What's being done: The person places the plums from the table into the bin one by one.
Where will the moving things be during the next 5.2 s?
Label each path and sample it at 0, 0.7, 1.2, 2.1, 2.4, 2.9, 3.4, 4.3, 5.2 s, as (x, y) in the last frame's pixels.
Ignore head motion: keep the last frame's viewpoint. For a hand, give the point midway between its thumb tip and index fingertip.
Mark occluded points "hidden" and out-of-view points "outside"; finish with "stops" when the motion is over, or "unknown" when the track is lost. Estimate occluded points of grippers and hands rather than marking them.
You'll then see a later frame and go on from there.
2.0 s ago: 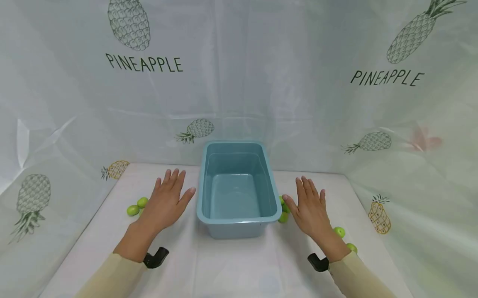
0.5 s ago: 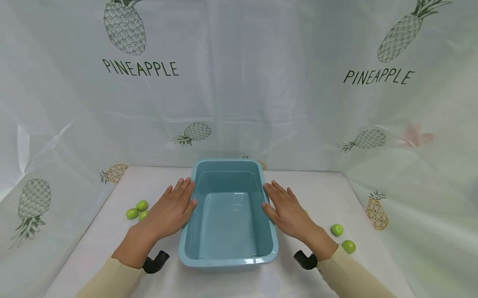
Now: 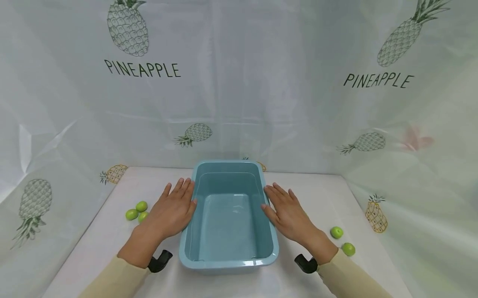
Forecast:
green plum: (348, 249) (348, 249) (348, 249) (342, 233) (332, 221) (315, 199) (293, 181) (231, 182) (223, 190)
right hand: (267, 199) (336, 208) (357, 242) (349, 238) (339, 225) (323, 203) (301, 184) (236, 188) (226, 196)

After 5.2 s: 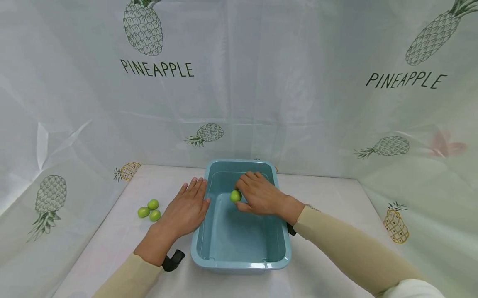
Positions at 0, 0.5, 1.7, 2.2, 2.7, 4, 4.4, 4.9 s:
right hand: (237, 199) (236, 200) (236, 196) (239, 190) (262, 183) (363, 241) (359, 245) (360, 244)

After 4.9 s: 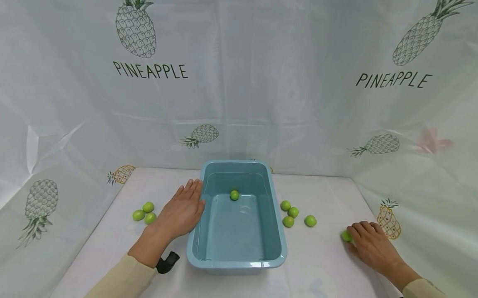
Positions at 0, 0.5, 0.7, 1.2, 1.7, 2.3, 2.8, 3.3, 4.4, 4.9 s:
green plum: (347, 236) (348, 229) (346, 227) (337, 219) (319, 207) (291, 184) (256, 182) (238, 192) (217, 199) (217, 199)
right hand: (354, 241) (355, 233) (353, 230) (344, 223) (327, 210) (297, 187) (261, 185) (241, 195) (237, 200) (253, 188)

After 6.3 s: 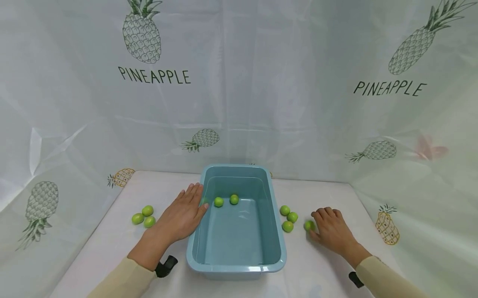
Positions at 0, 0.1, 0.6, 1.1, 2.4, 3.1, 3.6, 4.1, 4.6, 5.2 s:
green plum: (309, 225) (310, 225) (311, 222) (312, 213) (264, 187) (235, 200) (235, 202) (229, 204) stops
right hand: (316, 226) (315, 228) (317, 226) (318, 216) (268, 191) (238, 204) (237, 207) (238, 204) (255, 188) (292, 206)

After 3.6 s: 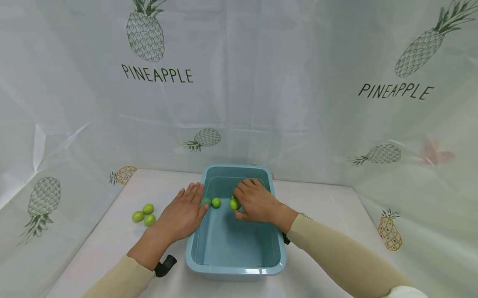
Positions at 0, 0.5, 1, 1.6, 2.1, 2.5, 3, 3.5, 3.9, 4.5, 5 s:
green plum: (288, 228) (288, 228) (288, 228) (288, 228) (288, 228) (288, 228) (290, 220) (289, 212) (290, 197) (264, 183) (245, 192)
right hand: (238, 208) (238, 205) (256, 189) (293, 208) (293, 231) (294, 232) (297, 225) (297, 216) (295, 202) (268, 187) (249, 197)

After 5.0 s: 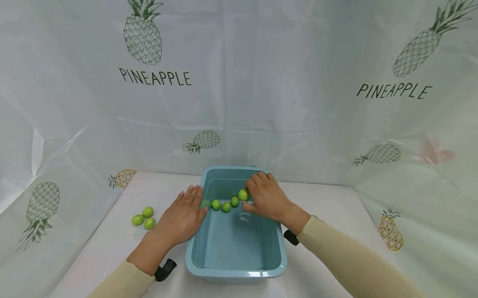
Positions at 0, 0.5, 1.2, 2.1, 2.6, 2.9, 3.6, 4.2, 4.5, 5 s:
green plum: (294, 220) (294, 220) (294, 220) (294, 220) (294, 220) (294, 220) (303, 219) (316, 217) (311, 209) (294, 192)
right hand: (249, 199) (246, 203) (248, 202) (286, 189) (298, 215) (299, 221) (309, 223) (321, 219) (317, 211) (300, 195)

